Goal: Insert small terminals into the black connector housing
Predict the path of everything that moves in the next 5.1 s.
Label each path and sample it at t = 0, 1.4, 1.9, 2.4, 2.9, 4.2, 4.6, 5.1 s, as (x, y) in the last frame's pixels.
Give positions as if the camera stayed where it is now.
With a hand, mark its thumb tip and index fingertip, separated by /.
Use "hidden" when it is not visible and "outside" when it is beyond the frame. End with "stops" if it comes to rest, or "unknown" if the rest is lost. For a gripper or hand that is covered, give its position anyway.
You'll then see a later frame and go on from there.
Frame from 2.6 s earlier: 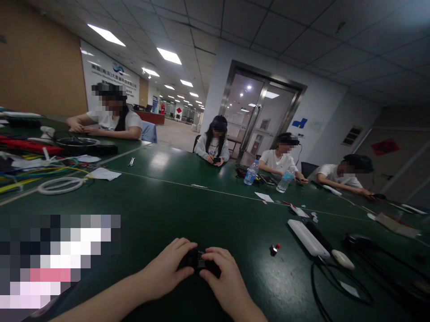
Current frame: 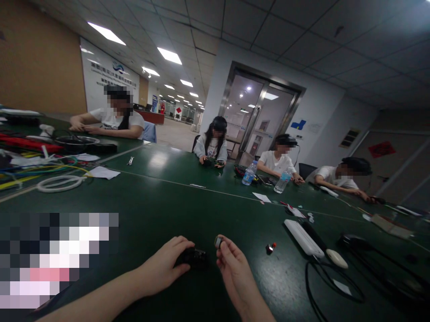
small gray terminal block: (218, 241) (233, 238) stops
right hand: (222, 242)/(219, 237) (236, 238)/(233, 235) stops

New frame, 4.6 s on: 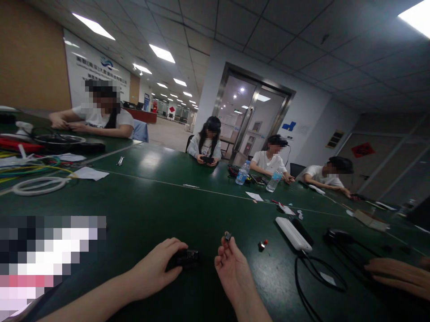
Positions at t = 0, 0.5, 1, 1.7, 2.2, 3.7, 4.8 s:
black connector housing: (185, 259) (185, 258) (186, 257) (185, 243) (185, 246) (187, 248) (188, 248)
left hand: (180, 267)/(190, 250) (179, 267)/(190, 249) (180, 268)/(190, 248) (178, 255)/(185, 234) (180, 258)/(187, 238) (183, 261)/(189, 241) (184, 262)/(189, 241)

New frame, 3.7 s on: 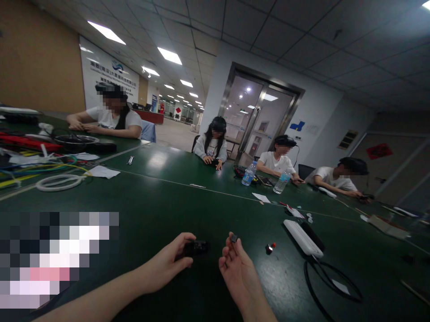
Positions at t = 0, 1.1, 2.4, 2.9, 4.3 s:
small gray terminal block: (234, 239) (235, 238) (233, 238) (228, 239) (200, 257)
right hand: (236, 237)/(233, 235) (237, 238)/(233, 235) (236, 237)/(231, 236) (233, 238)/(227, 237) (204, 263)/(199, 251)

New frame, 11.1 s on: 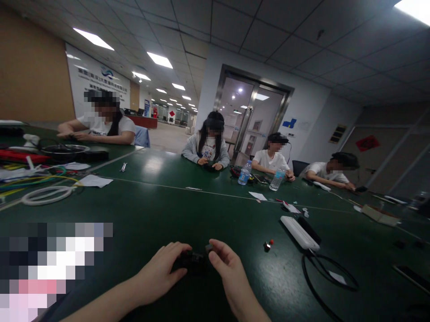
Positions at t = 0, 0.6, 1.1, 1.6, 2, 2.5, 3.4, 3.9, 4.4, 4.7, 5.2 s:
small gray terminal block: (209, 248) (223, 240) (226, 240) (228, 240) (228, 240) (228, 240) (228, 241) (228, 240) (228, 240) (228, 241) (199, 260)
right hand: (210, 252)/(210, 242) (227, 242)/(224, 239) (231, 239)/(228, 235) (231, 240)/(227, 238) (231, 240)/(228, 238) (231, 239)/(227, 238) (231, 240)/(227, 239) (231, 239)/(227, 239) (231, 240)/(228, 240) (230, 241)/(227, 240) (202, 265)/(200, 255)

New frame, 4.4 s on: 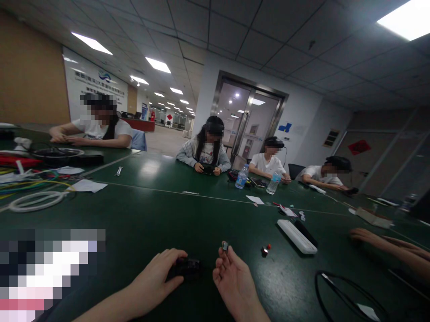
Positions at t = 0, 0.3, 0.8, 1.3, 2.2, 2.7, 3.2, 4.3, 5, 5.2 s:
small gray terminal block: (225, 246) (225, 246) (196, 267) (195, 269) stops
right hand: (228, 246)/(225, 245) (227, 246)/(224, 246) (198, 272)/(197, 262) (195, 280)/(186, 271) (196, 285)/(191, 261) (198, 283)/(191, 263) (198, 284)/(191, 269) stops

